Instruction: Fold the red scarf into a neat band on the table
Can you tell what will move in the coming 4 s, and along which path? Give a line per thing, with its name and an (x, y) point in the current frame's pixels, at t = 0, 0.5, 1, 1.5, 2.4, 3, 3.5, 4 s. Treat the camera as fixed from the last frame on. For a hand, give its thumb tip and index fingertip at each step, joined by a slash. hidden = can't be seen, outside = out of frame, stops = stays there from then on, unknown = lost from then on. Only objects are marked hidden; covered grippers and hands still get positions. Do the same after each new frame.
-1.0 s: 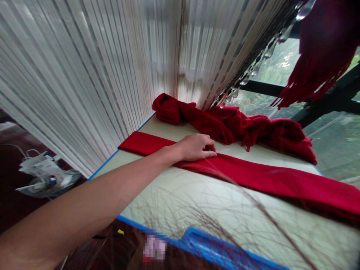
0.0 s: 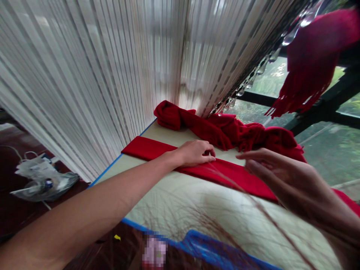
right hand: (248, 169)/(239, 163) (222, 159)/(223, 164) (222, 156)/(226, 163) (219, 162)/(214, 149) (224, 159)/(219, 157) (225, 158)/(223, 161) (224, 158)/(224, 163) unknown

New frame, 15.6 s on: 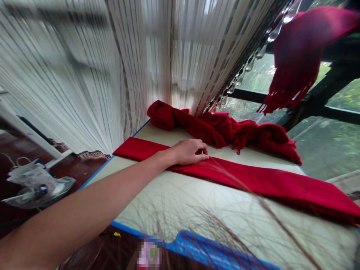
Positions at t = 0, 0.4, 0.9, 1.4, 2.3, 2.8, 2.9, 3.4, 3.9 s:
left hand: (208, 158)/(207, 157) (208, 158)/(207, 157) (209, 157)/(207, 156) (210, 156)/(207, 155) (206, 154)/(203, 152) (214, 159)/(219, 154) (220, 167)/(221, 154) (225, 175)/(219, 153) (225, 176)/(218, 153)

